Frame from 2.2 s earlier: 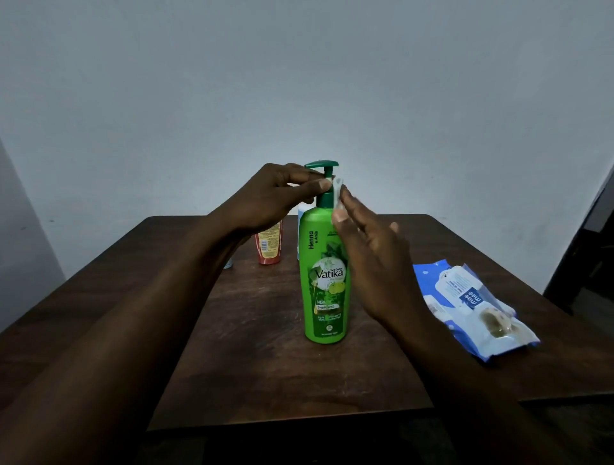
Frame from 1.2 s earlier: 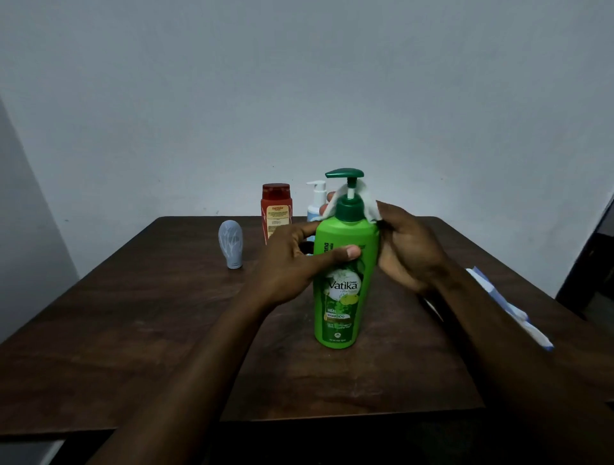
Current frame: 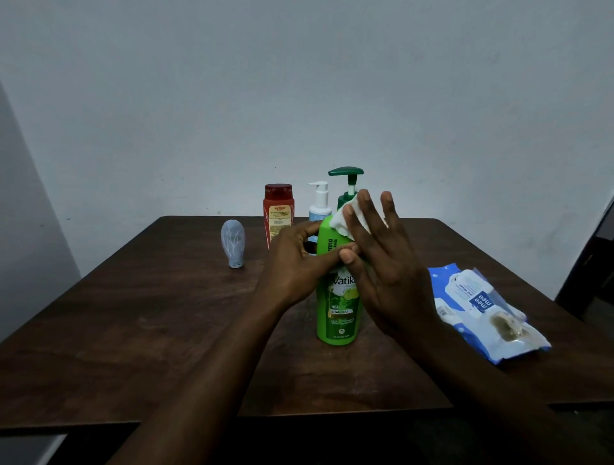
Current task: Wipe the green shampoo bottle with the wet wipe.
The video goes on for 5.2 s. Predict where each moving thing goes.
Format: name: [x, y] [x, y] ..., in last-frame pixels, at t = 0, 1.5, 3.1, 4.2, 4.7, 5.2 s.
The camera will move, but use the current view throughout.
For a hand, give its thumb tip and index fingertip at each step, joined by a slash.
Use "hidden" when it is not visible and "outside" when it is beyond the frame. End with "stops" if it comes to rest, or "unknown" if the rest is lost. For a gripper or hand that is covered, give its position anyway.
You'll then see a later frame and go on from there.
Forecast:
green shampoo pump bottle: [339, 271] [346, 270] [341, 291] [332, 261] [331, 267] [330, 273]
white wet wipe: [344, 218] [358, 195] [312, 231] hidden [329, 228] [332, 338]
left hand: [354, 245]/[348, 229] [356, 247]/[350, 234] [327, 251]/[333, 243] [311, 244]/[320, 242] unknown
right hand: [347, 248]/[352, 205] [389, 152]/[323, 209] [330, 244]/[310, 224] unknown

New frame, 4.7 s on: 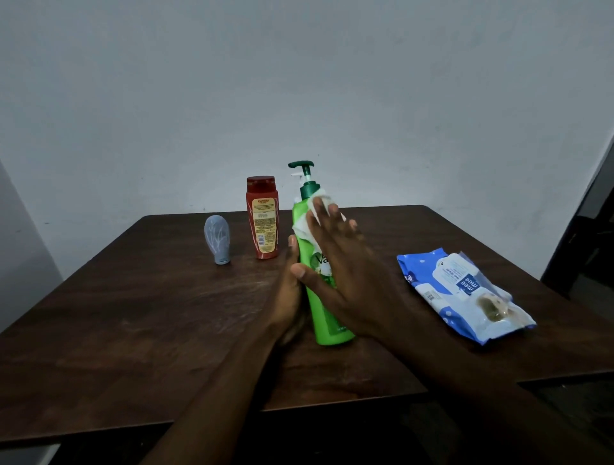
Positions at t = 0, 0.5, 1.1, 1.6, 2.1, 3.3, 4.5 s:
green shampoo pump bottle: [317, 258] [316, 264] [318, 269] [313, 268] [323, 269] stops
white wet wipe: [311, 219] [319, 330] [320, 228] [313, 204] [320, 183] [332, 172] [344, 186]
right hand: [299, 265]/[313, 209] [325, 356]/[308, 327] [317, 259]/[323, 211] [302, 242]/[321, 183] [335, 189]/[312, 158] [332, 173]/[355, 141] [345, 190]/[341, 170]

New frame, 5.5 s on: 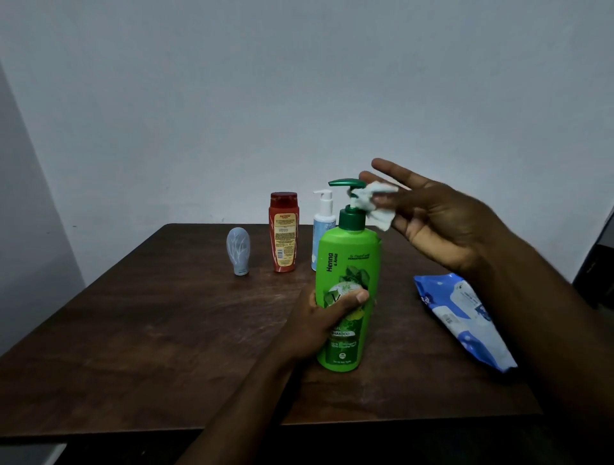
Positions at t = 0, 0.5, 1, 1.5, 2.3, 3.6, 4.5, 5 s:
green shampoo pump bottle: [346, 286] [343, 284] [344, 284] [346, 287] [334, 280] [351, 291] [375, 243] [373, 223]
white wet wipe: [375, 203] [339, 213] [355, 229] [319, 263] [361, 316] [384, 332] [392, 275] [388, 249]
left hand: [366, 296]/[363, 286] [369, 292]/[367, 280] [368, 292]/[368, 279] [352, 300]/[354, 284] [306, 257]/[354, 267] [334, 290]/[343, 277] [364, 256]/[363, 239] [364, 234]/[358, 222]
right hand: [383, 199]/[369, 166] [364, 217]/[345, 195] [376, 235]/[364, 221] [335, 280]/[316, 265] [370, 317]/[360, 313] [386, 328]/[388, 303] [388, 275]/[393, 256] [381, 251]/[387, 235]

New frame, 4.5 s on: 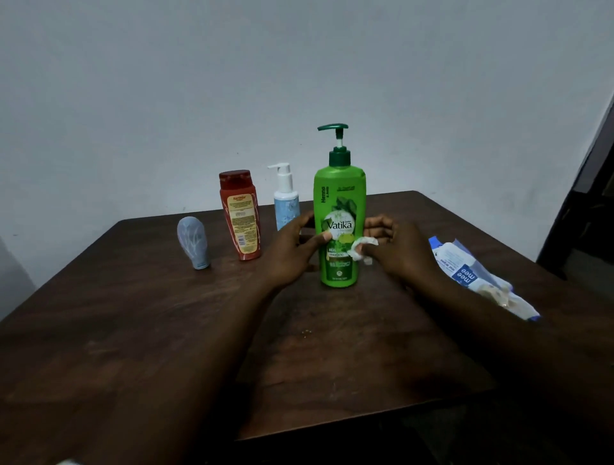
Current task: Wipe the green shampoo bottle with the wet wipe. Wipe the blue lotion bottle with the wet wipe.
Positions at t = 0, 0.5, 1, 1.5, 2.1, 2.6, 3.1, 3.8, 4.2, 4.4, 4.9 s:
green shampoo pump bottle: [340, 217] [340, 195] stops
white wet wipe: [362, 249] [358, 221] [356, 221] [349, 227] [348, 241] [319, 255] [289, 267] [305, 327] [283, 261] [297, 305] [310, 347]
blue lotion pump bottle: [287, 206] [287, 206] [287, 206] [287, 206] [293, 219] [298, 299] [298, 300] [295, 295] [296, 299] stops
left hand: [328, 232]/[327, 214] [331, 207]/[324, 195] [331, 213]/[316, 191] [285, 193]/[264, 173] [296, 182]/[290, 182] [288, 239]/[293, 243] [287, 240]/[291, 244] [287, 241]/[288, 243] [280, 245]/[286, 245] stops
right hand: [357, 249]/[361, 229] [351, 224]/[356, 206] [351, 221]/[357, 204] [344, 223]/[351, 207] [345, 239]/[343, 225] [316, 246]/[317, 231] [298, 264]/[291, 256] [311, 333]/[301, 319] [290, 263]/[287, 251] [306, 311]/[301, 297] [317, 352]/[311, 340]

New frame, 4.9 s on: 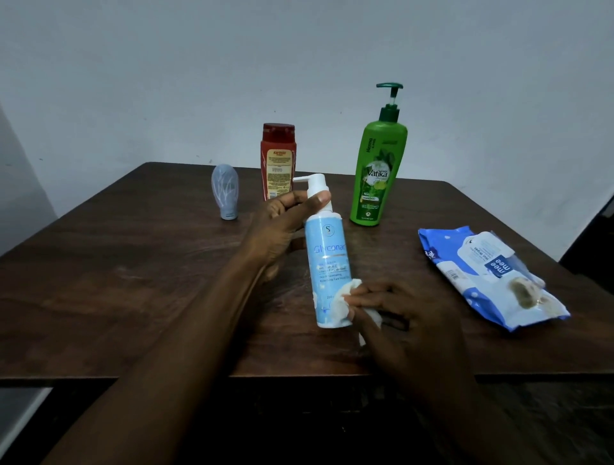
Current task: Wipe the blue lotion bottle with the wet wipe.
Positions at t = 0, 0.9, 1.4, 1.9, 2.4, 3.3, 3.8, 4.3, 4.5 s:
white wet wipe: [347, 303] [344, 310] [330, 229] [350, 295] [331, 213] [340, 220] [370, 315] [351, 276] [332, 230]
blue lotion pump bottle: [327, 257] [322, 260] [334, 263] [343, 260] [343, 251] [351, 256] [351, 255] [341, 247] [345, 250]
left hand: [327, 199]/[328, 201] [316, 201]/[328, 198] [334, 203]/[326, 206] [347, 192]/[349, 196] [324, 189]/[336, 184] [333, 196]/[335, 193] [340, 193]/[340, 189] [327, 186]/[346, 208] [330, 187]/[343, 210]
right hand: [353, 309]/[350, 296] [350, 317]/[348, 300] [342, 230]/[336, 217] [363, 299]/[349, 289] [345, 211]/[342, 200] [346, 215]/[341, 197] [387, 319]/[372, 303] [365, 271]/[358, 259] [345, 225]/[341, 216]

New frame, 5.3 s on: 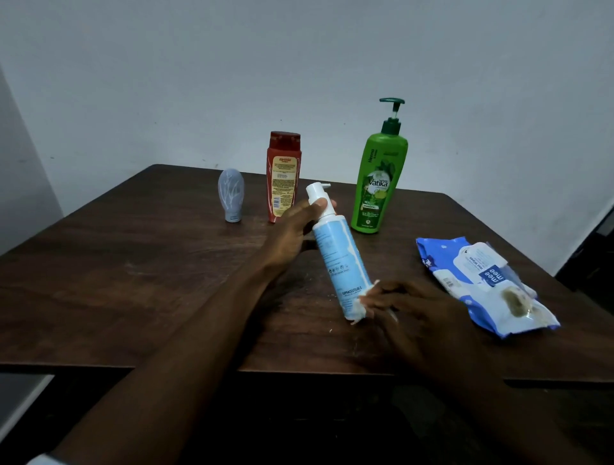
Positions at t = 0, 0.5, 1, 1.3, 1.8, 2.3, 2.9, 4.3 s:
white wet wipe: [362, 305] [338, 244] [332, 259] [344, 304] [326, 223] [339, 250] [350, 289] [343, 263]
left hand: [322, 202]/[337, 207] [329, 200]/[340, 205] [326, 198]/[334, 202] [330, 198]/[337, 204] [319, 193]/[344, 193] [326, 201]/[339, 204] [336, 204]/[337, 206] [338, 207]/[339, 206]
right hand: [370, 309]/[362, 297] [351, 239]/[347, 233] [345, 255]/[341, 248] [357, 307]/[348, 294] [337, 221]/[333, 211] [354, 248]/[348, 242] [365, 285]/[356, 276] [358, 261]/[351, 251]

